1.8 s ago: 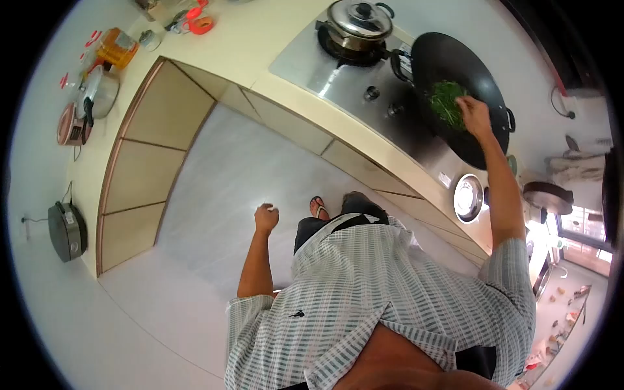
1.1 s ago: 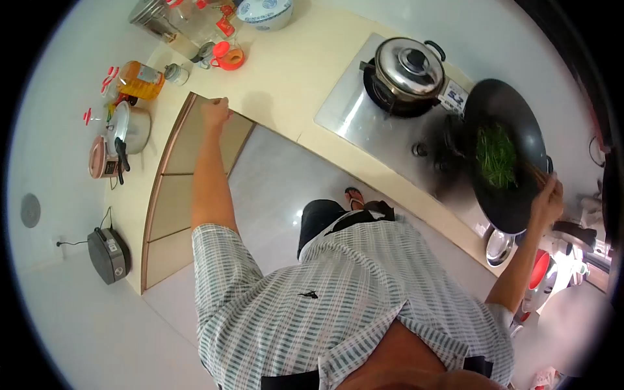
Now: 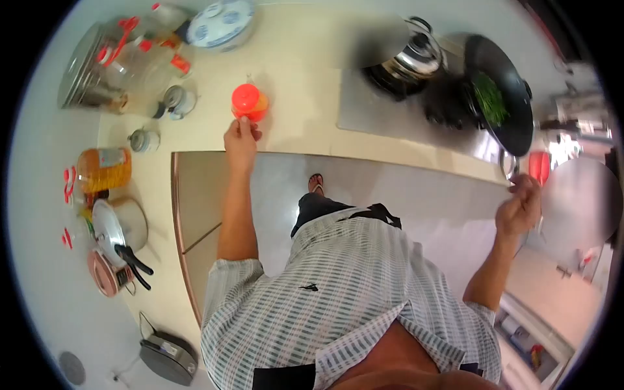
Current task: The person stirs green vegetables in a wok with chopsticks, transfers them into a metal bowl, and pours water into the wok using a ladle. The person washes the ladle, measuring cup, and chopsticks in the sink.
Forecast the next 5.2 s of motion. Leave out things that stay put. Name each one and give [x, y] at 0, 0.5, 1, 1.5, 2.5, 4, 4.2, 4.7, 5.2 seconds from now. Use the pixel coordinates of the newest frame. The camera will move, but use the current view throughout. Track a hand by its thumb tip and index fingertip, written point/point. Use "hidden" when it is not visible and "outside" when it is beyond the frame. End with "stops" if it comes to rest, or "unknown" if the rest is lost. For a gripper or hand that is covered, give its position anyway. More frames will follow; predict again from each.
wooden chopsticks: [525, 190] [478, 246] [492, 285] [517, 282] [562, 246] [579, 214] [580, 210] [582, 202] [582, 195]
glass oil jug with red handle: [252, 105] [465, 206] [503, 263] [528, 269] [570, 231] [581, 193] [579, 187] [582, 171] [584, 175]
red jug lid: [246, 97] [486, 227] [510, 280] [534, 282] [574, 240] [583, 206] [584, 203] [585, 194] [585, 189]
left hand: [244, 117]/[254, 125] [445, 217]/[441, 215] [487, 266]/[484, 265] [515, 270]/[512, 269] [562, 233]/[561, 232] [577, 193]/[576, 195] [576, 186]/[575, 189] [579, 172]/[577, 174] [581, 176]/[580, 177]
right hand: [525, 185]/[522, 176] [463, 228]/[478, 215] [495, 267]/[501, 266] [519, 270]/[521, 275] [564, 235]/[564, 239] [579, 208]/[579, 205] [580, 205]/[580, 202] [582, 197]/[581, 193] [582, 191]/[581, 187]

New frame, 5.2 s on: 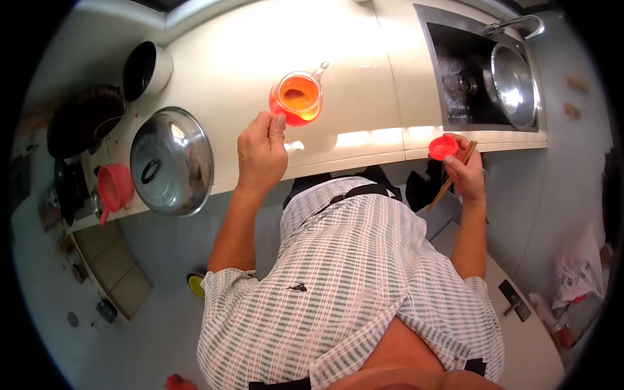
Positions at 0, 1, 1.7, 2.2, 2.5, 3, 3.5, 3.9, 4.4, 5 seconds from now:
wooden chopsticks: [453, 175] [500, 145] [515, 154] [516, 150] [514, 150] [515, 149] [514, 142] [508, 127] [471, 109] [469, 106]
glass oil jug with red handle: [296, 98] [398, 119] [456, 89] [438, 79] [420, 76] [427, 79] [421, 80] [435, 80] stops
red jug lid: [443, 147] [489, 127] [509, 132] [510, 126] [508, 126] [508, 126] [504, 120] [492, 106] [452, 106] [444, 104]
left hand: [280, 116]/[278, 128] [430, 116]/[421, 126] [477, 89]/[470, 98] [454, 83]/[451, 88] [435, 83]/[432, 81] [445, 89]/[441, 84] [438, 88]/[433, 85] [457, 91]/[451, 88] [431, 119]/[427, 123] [421, 128]/[417, 132]
right hand: [446, 157]/[446, 135] [494, 133]/[488, 119] [514, 136]/[508, 128] [515, 129]/[508, 125] [513, 129]/[507, 124] [513, 129]/[508, 126] [509, 124]/[504, 119] [494, 109]/[494, 105] [457, 109]/[454, 101] [453, 106]/[446, 95]

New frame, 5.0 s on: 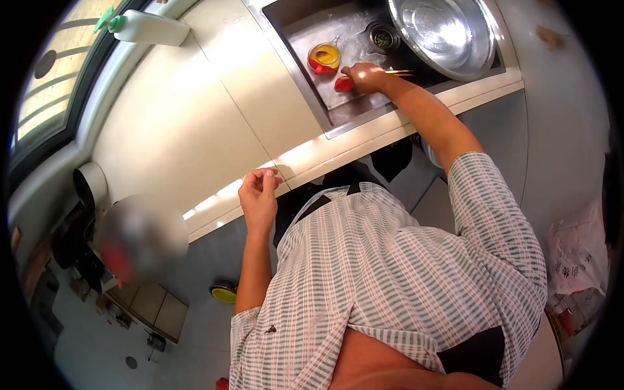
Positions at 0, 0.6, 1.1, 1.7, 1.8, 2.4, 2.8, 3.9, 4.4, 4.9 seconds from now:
wooden chopsticks: [381, 72] [383, 86] [196, 314] [152, 323] [149, 324] [132, 326] [125, 322] [105, 319] [95, 311] [95, 308]
left hand: [270, 171]/[273, 172] [258, 186]/[263, 186] [221, 261]/[227, 259] [222, 305]/[224, 302] [220, 307]/[221, 303] [203, 309]/[206, 307] [234, 298]/[237, 299] [174, 304]/[176, 304] [164, 300]/[166, 299] [152, 295]/[154, 295]
right hand: [356, 83]/[343, 72] [356, 84]/[354, 70] [201, 334]/[175, 295] [144, 328]/[146, 323] [142, 326]/[145, 325] [125, 326]/[127, 324] [120, 322]/[121, 320] [103, 320]/[102, 319] [93, 314]/[93, 310] [94, 311]/[93, 307]

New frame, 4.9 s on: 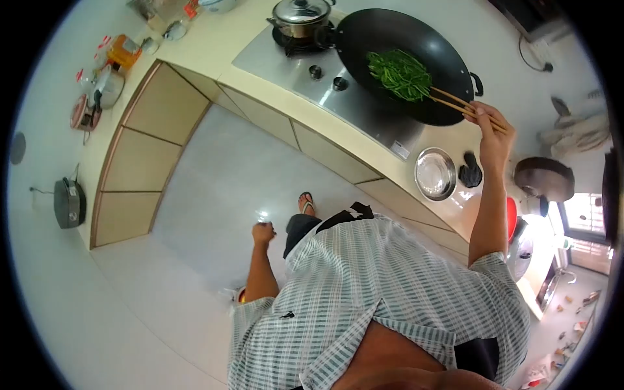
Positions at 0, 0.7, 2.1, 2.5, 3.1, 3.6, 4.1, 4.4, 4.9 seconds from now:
wooden chopsticks: [468, 108] [409, 71] [422, 82] [447, 57] [407, 63] [446, 79] [398, 46] [400, 68] [409, 78]
green vegetables: [400, 74] [400, 74] [395, 72] [399, 70] [395, 66] [395, 73] [379, 59] [385, 61] [401, 60]
left hand: [269, 222]/[272, 228] [268, 234]/[272, 239] [253, 221]/[251, 222] [253, 208]/[253, 205] [256, 217]/[253, 214] [259, 210]/[255, 207] stops
right hand: [482, 107]/[474, 102] [409, 51]/[413, 55] [416, 75]/[418, 76] [456, 46]/[453, 51] [401, 60]/[402, 57] [463, 72]/[458, 75] [410, 35]/[406, 41] [390, 65]/[393, 67] [405, 83]/[405, 80]

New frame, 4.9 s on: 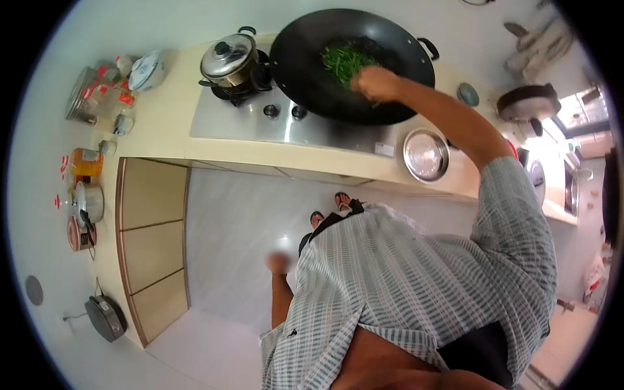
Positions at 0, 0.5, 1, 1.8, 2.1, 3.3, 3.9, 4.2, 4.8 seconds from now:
wooden chopsticks: [362, 85] [371, 33] [353, 71] [378, 54] [365, 76] [361, 72] [356, 77] [363, 38] [364, 74]
green vegetables: [347, 63] [355, 74] [346, 75] [341, 72] [339, 73] [344, 72] [344, 67] [351, 73] [349, 82]
right hand: [360, 91]/[359, 88] [373, 17]/[375, 25] [345, 69]/[346, 71] [375, 47]/[374, 51] [360, 78]/[357, 76] [356, 68]/[354, 69] [352, 80]/[352, 79] [357, 30]/[361, 37] [355, 74]/[357, 74]

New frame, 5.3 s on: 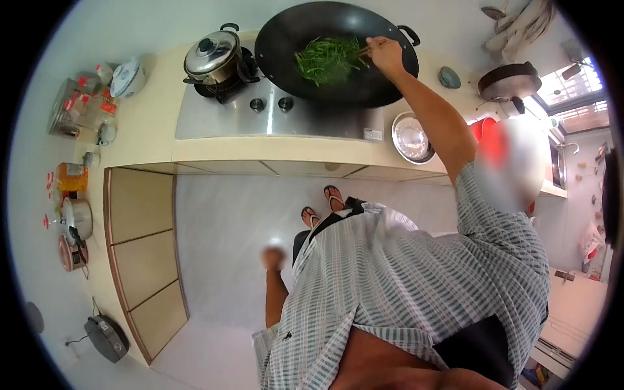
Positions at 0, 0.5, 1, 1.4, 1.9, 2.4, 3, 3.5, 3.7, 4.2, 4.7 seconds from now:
wooden chopsticks: [370, 48] [369, 37] [369, 52] [355, 54] [354, 51] [373, 43] [392, 48] [380, 35] [367, 35] [368, 32] [440, 15]
green vegetables: [329, 60] [327, 67] [332, 64] [331, 64] [331, 64] [334, 64] [335, 63] [336, 62] [335, 63] [337, 63] [353, 53]
left hand: [278, 248]/[277, 248] [275, 245]/[273, 242] [275, 246]/[273, 243] [275, 246]/[275, 246] [278, 246]/[277, 248] [280, 245]/[279, 244] [278, 238]/[277, 236] [279, 239]/[278, 236] [278, 236]/[275, 234] [285, 242]/[283, 242] [281, 226]/[280, 228]
right hand: [367, 36]/[369, 43] [371, 22]/[370, 27] [373, 39]/[371, 44] [358, 39]/[356, 44] [359, 35]/[357, 41] [392, 28]/[388, 32] [407, 32]/[401, 36] [389, 23]/[384, 29] [365, 23]/[365, 29] [368, 20]/[368, 26] [445, 3]/[432, 6]

